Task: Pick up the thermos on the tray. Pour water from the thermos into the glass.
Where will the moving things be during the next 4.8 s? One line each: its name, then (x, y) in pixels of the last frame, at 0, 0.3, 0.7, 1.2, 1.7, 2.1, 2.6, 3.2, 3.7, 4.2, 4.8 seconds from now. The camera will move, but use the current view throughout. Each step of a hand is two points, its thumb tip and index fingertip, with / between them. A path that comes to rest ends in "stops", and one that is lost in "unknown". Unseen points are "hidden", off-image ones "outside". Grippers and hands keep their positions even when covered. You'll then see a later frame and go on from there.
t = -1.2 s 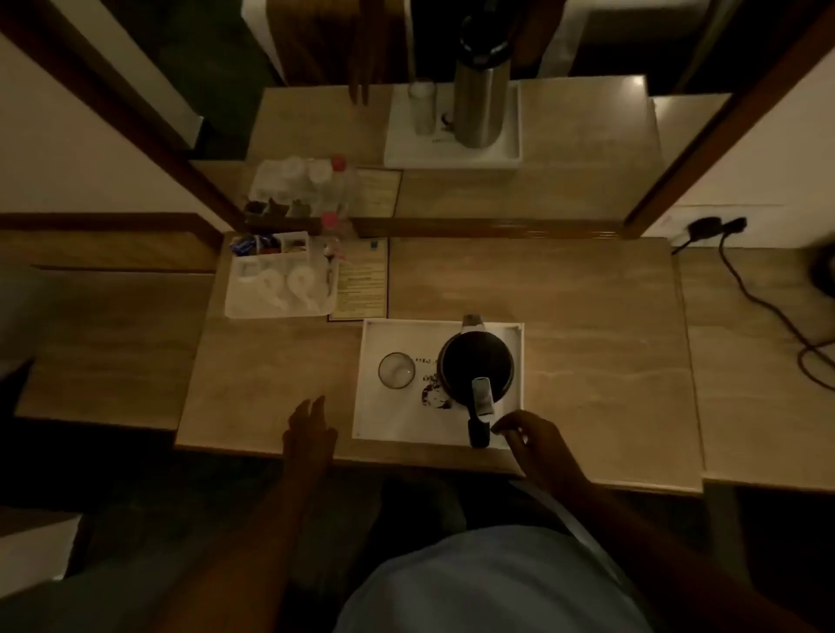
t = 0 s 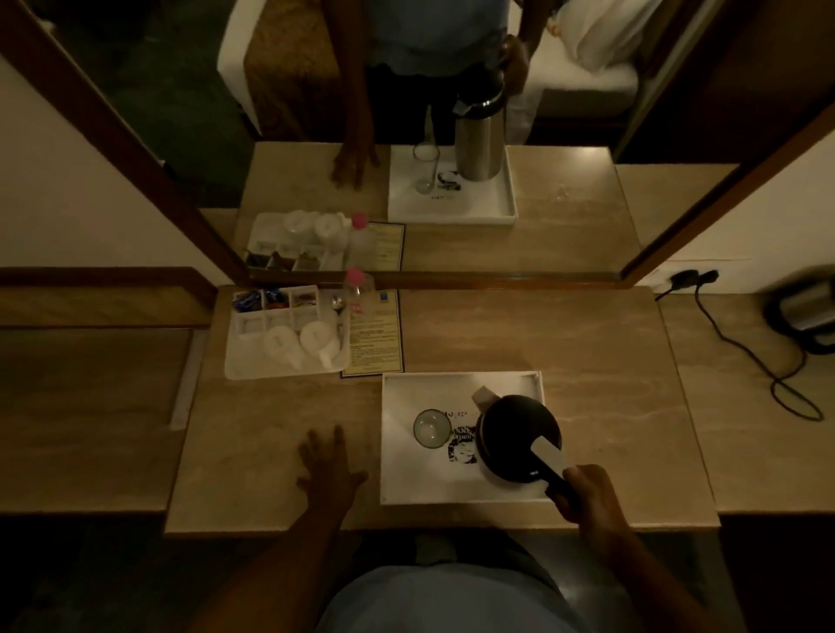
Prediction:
steel thermos with black lid: (518, 440) (504, 452) (501, 463) (501, 459) (502, 457) (506, 456) (510, 455) (518, 450) stops
right hand: (556, 464)/(561, 509) (540, 445)/(551, 497) (507, 439)/(521, 484) (488, 428)/(505, 471) (477, 422)/(494, 459) (476, 423)/(494, 458) (478, 418)/(496, 454) (476, 413)/(502, 447) stops

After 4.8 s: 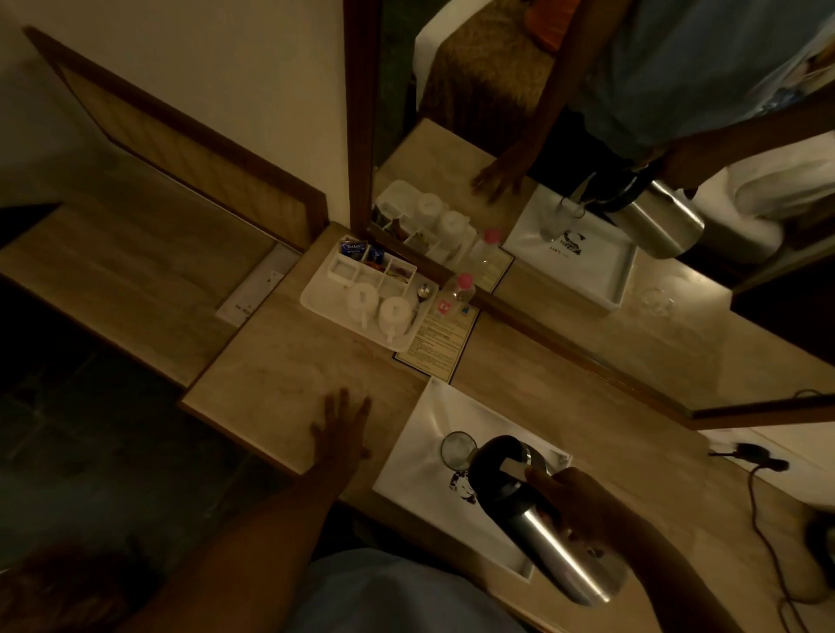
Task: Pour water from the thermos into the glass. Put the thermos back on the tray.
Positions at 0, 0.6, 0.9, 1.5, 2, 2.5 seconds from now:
steel thermos with black lid: (545, 518) (540, 516) (536, 513) (513, 493) (539, 487) (554, 485)
right hand: (530, 467)/(539, 513) (522, 465)/(538, 506) (523, 459)/(533, 510) (554, 492)/(540, 544) (558, 543)/(559, 557) (561, 548)/(561, 540)

